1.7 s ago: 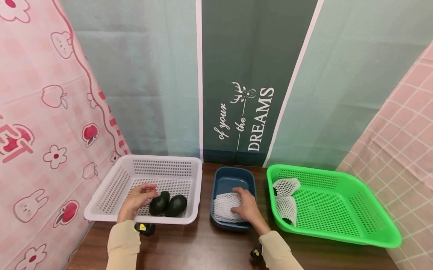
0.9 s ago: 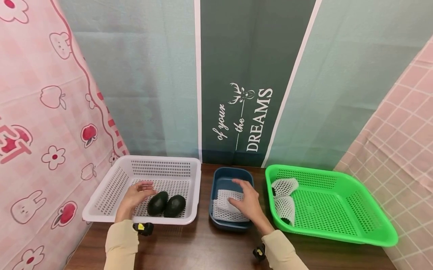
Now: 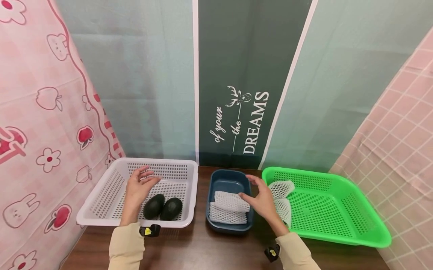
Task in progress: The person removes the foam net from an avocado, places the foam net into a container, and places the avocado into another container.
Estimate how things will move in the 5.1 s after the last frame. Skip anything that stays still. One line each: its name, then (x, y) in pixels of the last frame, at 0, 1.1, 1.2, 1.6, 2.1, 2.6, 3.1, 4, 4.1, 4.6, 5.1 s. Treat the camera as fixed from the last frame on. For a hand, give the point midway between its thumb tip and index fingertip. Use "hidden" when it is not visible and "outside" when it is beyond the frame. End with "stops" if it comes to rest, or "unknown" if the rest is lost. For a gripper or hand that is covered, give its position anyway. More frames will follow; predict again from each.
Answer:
left hand: (155, 174) (181, 175) (183, 176) (195, 176) (211, 184) (227, 186) (250, 194) (274, 210) (276, 210) (280, 211) (283, 211)
right hand: (248, 187) (272, 185) (274, 185) (280, 183) (288, 183) (294, 178) (299, 175) (297, 183) (298, 184) (294, 184) (291, 188)

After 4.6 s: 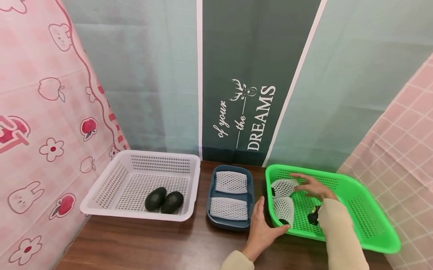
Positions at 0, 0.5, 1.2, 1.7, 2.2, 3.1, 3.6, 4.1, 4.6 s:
right hand: (298, 184) (295, 187) (293, 189) (290, 189) (288, 190) (287, 190) (287, 188) (289, 185) (292, 181)

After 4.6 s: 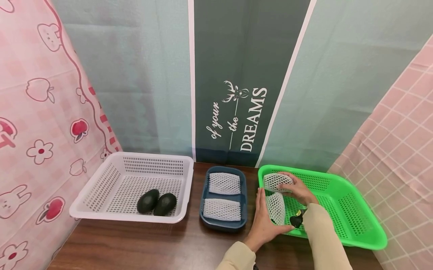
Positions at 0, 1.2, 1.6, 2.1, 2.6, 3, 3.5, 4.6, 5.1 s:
white foam net: (277, 181) (281, 176) (279, 175) (278, 175) (279, 177) (279, 181) (279, 184) (277, 197) (271, 196)
dark green avocado: (277, 181) (281, 176) (279, 175) (278, 175) (279, 177) (279, 181) (279, 184) (277, 197) (271, 196)
left hand: (282, 207) (286, 193) (286, 191) (285, 194) (283, 197) (280, 197) (281, 194) (276, 188) (273, 188)
right hand: (284, 181) (288, 176) (287, 176) (286, 175) (286, 178) (287, 181) (287, 185) (284, 199) (279, 199)

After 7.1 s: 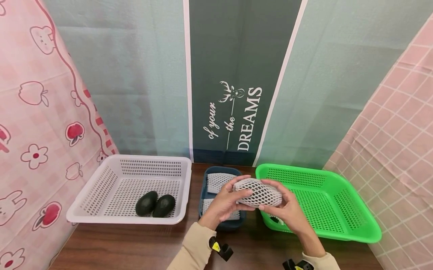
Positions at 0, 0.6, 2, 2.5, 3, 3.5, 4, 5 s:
white foam net: (258, 193) (250, 191) (231, 203) (228, 212) (225, 218) (222, 227) (220, 239) (218, 248)
dark green avocado: (258, 193) (250, 191) (231, 203) (227, 212) (225, 218) (222, 227) (219, 239) (217, 248)
left hand: (255, 185) (246, 183) (228, 198) (223, 208) (218, 214) (213, 224) (211, 238) (211, 247)
right hand: (267, 195) (265, 195) (250, 208) (248, 217) (248, 224) (243, 233) (239, 244) (236, 251)

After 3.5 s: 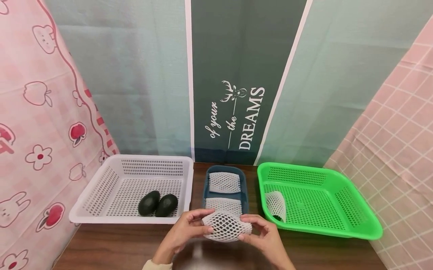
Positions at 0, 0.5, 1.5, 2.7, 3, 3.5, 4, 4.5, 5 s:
white foam net: (226, 227) (223, 238) (221, 247) (220, 245) (221, 245) (222, 246) (223, 246) (229, 244) (239, 243)
dark green avocado: (225, 227) (223, 238) (220, 247) (219, 245) (220, 245) (219, 246) (218, 245) (211, 242) (204, 243)
left hand: (217, 223) (215, 237) (214, 246) (204, 241) (208, 248) (211, 248) (213, 248) (211, 246) (203, 246)
right hand: (247, 232) (243, 243) (240, 250) (241, 247) (241, 247) (241, 248) (244, 247) (250, 245) (260, 243)

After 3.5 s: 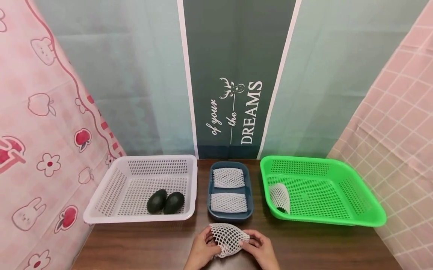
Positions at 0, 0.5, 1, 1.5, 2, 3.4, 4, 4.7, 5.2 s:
white foam net: (228, 238) (229, 238) (235, 237) (245, 235) (248, 229) (236, 196) (231, 185) (225, 188) (223, 188)
dark green avocado: (225, 238) (224, 238) (217, 236) (211, 237) (194, 237) (163, 181) (168, 158) (173, 161) (176, 170)
left hand: (218, 241) (220, 241) (218, 239) (209, 239) (191, 241) (164, 184) (170, 157) (175, 163) (179, 170)
right hand: (246, 240) (249, 239) (255, 237) (264, 235) (270, 232) (251, 197) (242, 184) (236, 187) (234, 188)

